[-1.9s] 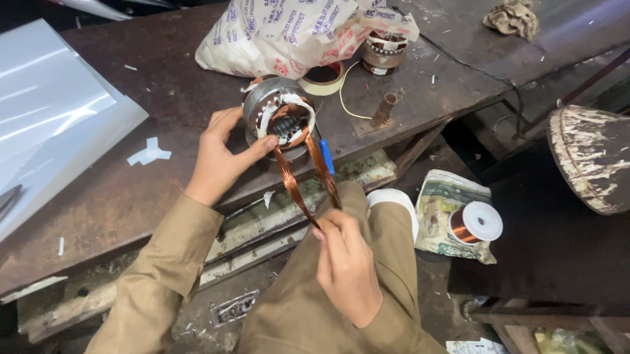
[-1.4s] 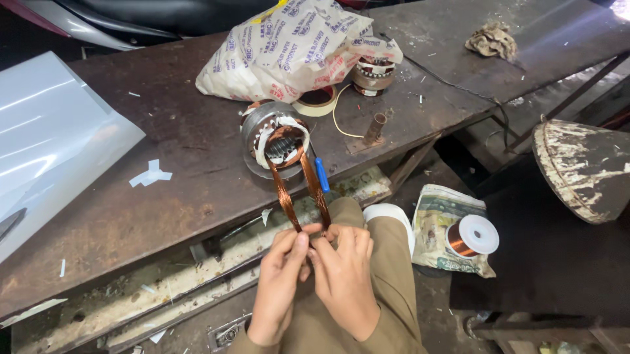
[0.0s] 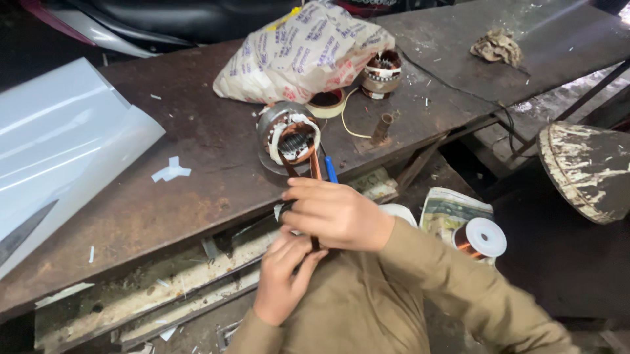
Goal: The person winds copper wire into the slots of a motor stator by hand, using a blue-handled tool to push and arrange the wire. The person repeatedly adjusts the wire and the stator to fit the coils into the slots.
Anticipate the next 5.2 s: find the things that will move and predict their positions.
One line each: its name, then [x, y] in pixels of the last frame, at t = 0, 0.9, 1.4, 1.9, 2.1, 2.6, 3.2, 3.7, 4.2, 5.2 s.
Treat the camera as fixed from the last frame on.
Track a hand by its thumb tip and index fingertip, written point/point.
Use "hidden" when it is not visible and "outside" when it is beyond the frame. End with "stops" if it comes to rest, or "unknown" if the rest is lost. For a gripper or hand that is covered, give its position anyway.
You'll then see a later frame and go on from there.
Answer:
copper wire coil: [303, 171] [321, 152] [325, 152] [320, 149] [320, 150] [321, 147] [329, 151] [309, 160] [307, 161] [305, 151]
left hand: [321, 252]/[316, 246] [306, 152]/[320, 158] [311, 149]/[321, 160] [301, 141]/[305, 166] [300, 139]/[304, 164] [309, 149]/[320, 164] [306, 156]/[326, 151] [290, 157]/[289, 149] [253, 122]/[258, 120] [280, 143]/[289, 136]
right hand: [299, 228]/[288, 214] [333, 157]/[337, 150] [329, 153]/[333, 147] [325, 154]/[328, 152] [323, 155]/[335, 148] [333, 152]/[337, 142] [349, 147]/[345, 149] [325, 142]/[328, 153] [317, 140]/[328, 152] [308, 137]/[321, 138]

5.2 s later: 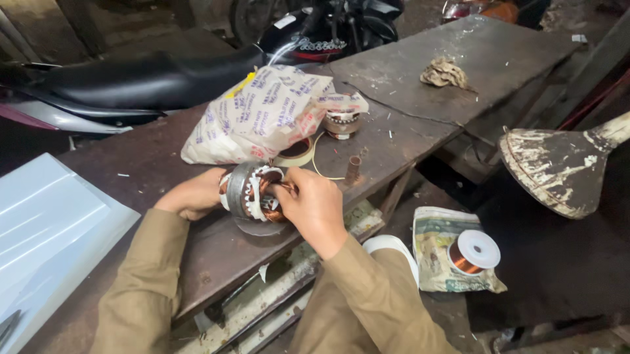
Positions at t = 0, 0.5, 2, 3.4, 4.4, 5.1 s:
left hand: [249, 195]/[258, 186] [239, 186]/[242, 175] [232, 191]/[235, 191] [234, 191]/[233, 178] [231, 197]/[238, 189] [232, 194]/[233, 179]
right hand: [274, 187]/[287, 186] [285, 198]/[284, 186] [274, 196]/[270, 188] [276, 194]/[273, 182] [283, 198]/[277, 188] [280, 191]/[279, 183]

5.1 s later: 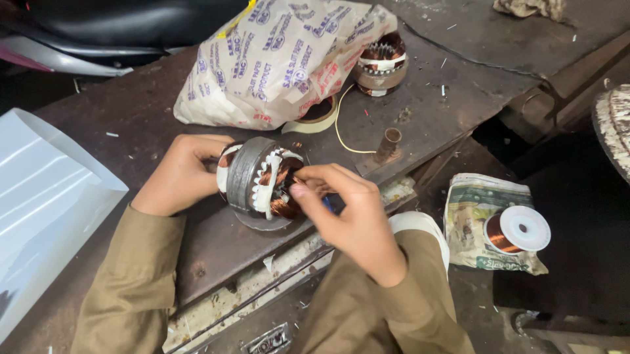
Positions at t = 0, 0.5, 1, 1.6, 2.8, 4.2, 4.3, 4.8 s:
copper wire coil: [285, 200] [285, 199] [287, 205] [279, 203] [269, 208] [284, 199] [286, 191] [286, 204]
left hand: [245, 179]/[247, 159] [243, 176]/[247, 154] [248, 177]/[240, 162] [243, 173]/[237, 155] [255, 172]/[257, 131] [248, 172]/[250, 158] [242, 175]/[248, 157] [234, 187]/[244, 166]
right hand: [304, 187]/[303, 176] [300, 188]/[294, 177] [303, 190]/[297, 179] [300, 189]/[291, 177] [276, 199]/[282, 197] [284, 196]/[285, 181] [283, 192]/[281, 173] [295, 194]/[297, 185]

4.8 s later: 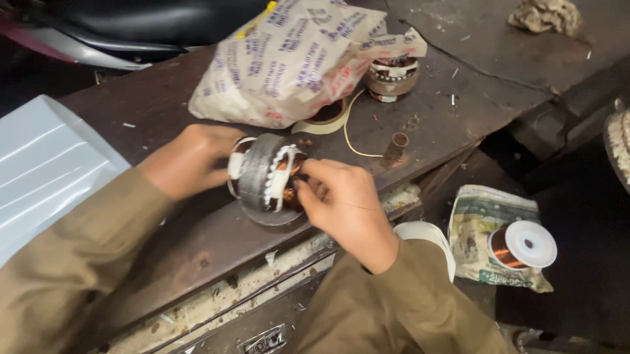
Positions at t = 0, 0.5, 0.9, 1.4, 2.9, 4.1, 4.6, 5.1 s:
blue-handled screwdriver: [330, 218] [330, 218] [330, 218] [424, 224] [315, 212] [332, 210] [327, 193] [334, 197]
left hand: [240, 176]/[251, 156] [247, 170]/[246, 152] [249, 171]/[241, 158] [244, 173]/[252, 153] [247, 167]/[236, 153] [245, 175]/[249, 158] stops
right hand: [300, 186]/[303, 178] [303, 186]/[300, 172] [311, 229]/[316, 195] [403, 225]/[401, 200] [300, 216]/[318, 208] [316, 211]/[332, 218] [317, 194]/[343, 193] [320, 200]/[345, 194]

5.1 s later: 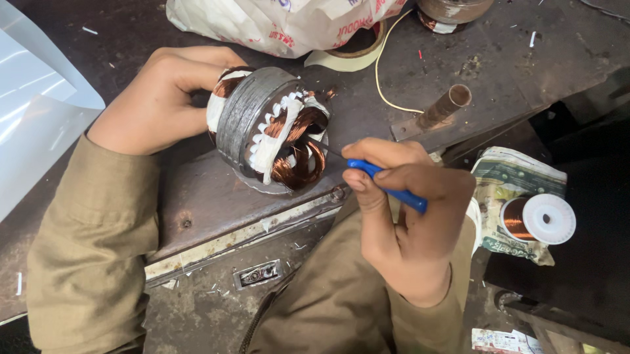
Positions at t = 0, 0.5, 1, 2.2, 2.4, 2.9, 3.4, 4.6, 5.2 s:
blue-handled screwdriver: [369, 171] [387, 163] [374, 170] [346, 184] [339, 176] [340, 180] [346, 181] [355, 154] [372, 185]
left hand: [241, 119]/[251, 96] [238, 121]/[249, 100] [240, 119]/[251, 98] [244, 117]/[247, 91] [245, 116]/[244, 92] [246, 117]/[248, 91] [246, 120]/[251, 92] [245, 121]/[258, 100] [246, 116]/[225, 100]
right hand: [351, 176]/[393, 176] [371, 160]/[426, 163] [355, 169]/[403, 164] [329, 184]/[351, 192] [318, 180]/[340, 183] [322, 185]/[341, 192] [329, 184]/[345, 196] [338, 151]/[380, 148] [348, 181]/[372, 198]

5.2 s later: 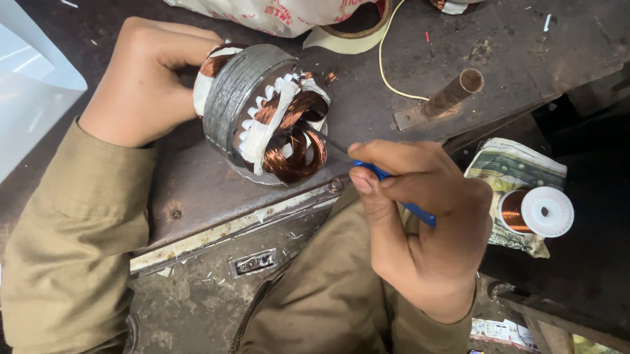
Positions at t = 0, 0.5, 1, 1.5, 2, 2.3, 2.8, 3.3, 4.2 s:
grey motor stator with white-tied windings: [259, 108] [263, 100] [272, 97] [269, 97] [275, 94] [271, 93] [270, 97] stops
blue-handled screwdriver: [376, 175] [352, 170] [356, 169] [382, 175] [362, 135] [361, 135] [370, 178] [355, 165] [370, 195]
left hand: [241, 95]/[218, 77] [246, 91]/[241, 76] [248, 90]/[262, 69] [247, 90]/[273, 69] [250, 86]/[272, 68] [248, 86]/[273, 68] [252, 92]/[264, 63] [244, 91]/[251, 60] [253, 94]/[258, 61]
right hand: [351, 170]/[375, 189] [332, 170]/[353, 193] [327, 157]/[341, 182] [352, 153]/[385, 184] [340, 123]/[390, 133] [338, 122]/[387, 131] [339, 169]/[370, 202] [330, 160]/[359, 180] [339, 178]/[357, 208]

